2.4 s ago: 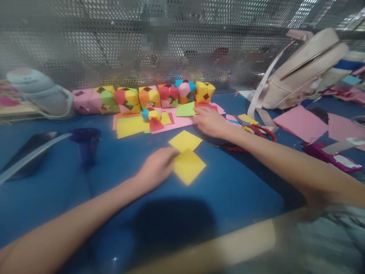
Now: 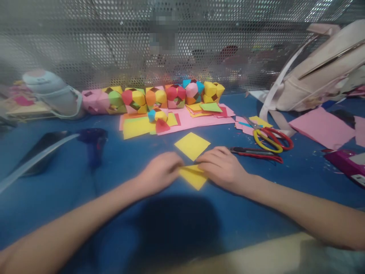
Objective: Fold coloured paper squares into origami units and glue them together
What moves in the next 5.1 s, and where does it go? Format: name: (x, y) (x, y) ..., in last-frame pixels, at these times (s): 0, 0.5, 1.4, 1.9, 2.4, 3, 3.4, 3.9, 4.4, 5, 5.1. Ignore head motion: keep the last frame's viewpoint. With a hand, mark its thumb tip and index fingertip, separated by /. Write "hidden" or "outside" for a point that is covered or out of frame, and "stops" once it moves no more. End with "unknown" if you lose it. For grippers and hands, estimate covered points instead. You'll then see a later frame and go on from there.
yellow paper square: (194, 176) (192, 177) (194, 177) (194, 176) (195, 177) (195, 182) (201, 176) (202, 176) (198, 165) (196, 170) (195, 173)
left hand: (178, 168)/(182, 170) (180, 167)/(183, 171) (180, 168)/(183, 171) (178, 167)/(181, 172) (185, 169)/(178, 173) (184, 174)/(183, 179) (187, 177)/(187, 177) (194, 175)/(189, 172) (186, 165)/(186, 164) (183, 163)/(185, 164) (180, 162)/(183, 165)
right hand: (204, 167)/(198, 171) (203, 179)/(200, 182) (206, 181)/(205, 184) (207, 183)/(205, 185) (206, 187)/(210, 190) (197, 176)/(193, 176) (232, 179)/(224, 180) (217, 164)/(217, 164) (203, 162)/(216, 168) (203, 162)/(206, 164) (205, 164)/(202, 167)

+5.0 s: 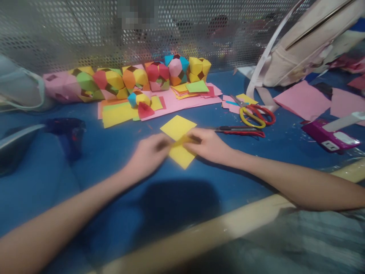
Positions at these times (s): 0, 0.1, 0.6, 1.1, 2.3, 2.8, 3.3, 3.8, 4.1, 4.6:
right hand: (188, 145)/(191, 146) (190, 146)/(187, 149) (184, 155)/(182, 156) (188, 158)/(189, 160) (191, 163)/(190, 165) (191, 166)/(190, 167) stops

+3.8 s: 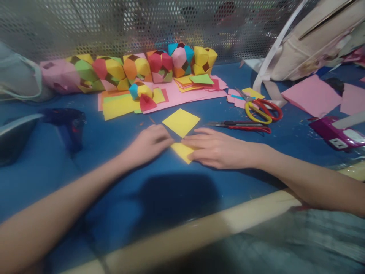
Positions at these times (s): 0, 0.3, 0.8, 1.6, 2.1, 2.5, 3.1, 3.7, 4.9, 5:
yellow paper square: (182, 151) (183, 152) (182, 152) (188, 151) (187, 150) (186, 141) (183, 150) (183, 153) (181, 143) (180, 144)
left hand: (173, 140)/(171, 146) (171, 142)/(171, 145) (167, 140)/(176, 145) (173, 150)/(182, 138) (175, 146)/(178, 147) (176, 146)/(174, 145) (170, 146)/(180, 139) (171, 147)/(178, 143) (177, 142)/(173, 136) (175, 144)/(175, 139)
right hand: (198, 160)/(191, 161) (198, 160)/(192, 161) (196, 161)/(192, 162) (208, 144)/(208, 148) (196, 149)/(185, 138) (193, 139)/(190, 115) (192, 144)/(177, 128) (193, 147)/(179, 140) (189, 137)/(188, 128) (187, 138)/(186, 129)

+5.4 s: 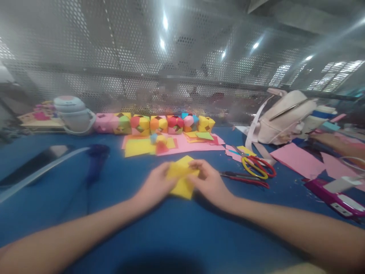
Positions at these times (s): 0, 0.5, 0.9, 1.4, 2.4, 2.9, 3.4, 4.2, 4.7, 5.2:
yellow paper square: (181, 180) (166, 163) (170, 168) (174, 172) (175, 176) (173, 179) (175, 179) (176, 179) (174, 179) (176, 174)
left hand: (178, 178)/(179, 174) (163, 166)/(165, 157) (166, 169)/(171, 157) (169, 163)/(174, 163) (175, 167)/(175, 174) (174, 167)/(175, 169) (173, 171)/(174, 175) (177, 171)/(178, 173) (176, 171)/(175, 172) (174, 167)/(178, 167)
right hand: (188, 176)/(188, 167) (176, 164)/(178, 158) (178, 164)/(181, 157) (179, 164)/(180, 160) (176, 169)/(177, 171) (176, 171)/(178, 173) (177, 172)/(175, 172) (182, 173)/(174, 175) (176, 173)/(177, 173) (178, 169)/(179, 172)

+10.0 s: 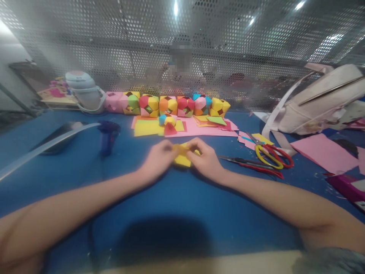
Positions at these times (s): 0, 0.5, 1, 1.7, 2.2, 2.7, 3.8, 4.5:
yellow paper square: (182, 156) (181, 158) (182, 159) (183, 161) (184, 168) (181, 155) (180, 154) (182, 152)
left hand: (179, 151)/(175, 154) (179, 151)/(176, 153) (179, 152)/(179, 152) (182, 152)/(180, 156) (180, 160)/(179, 163) (178, 151)/(175, 153) stops
right hand: (187, 151)/(188, 152) (187, 153)/(186, 155) (183, 151)/(184, 155) (183, 151)/(183, 155) (181, 155)/(183, 159) (182, 152)/(183, 155) (185, 154)/(189, 155) (189, 146)/(188, 147)

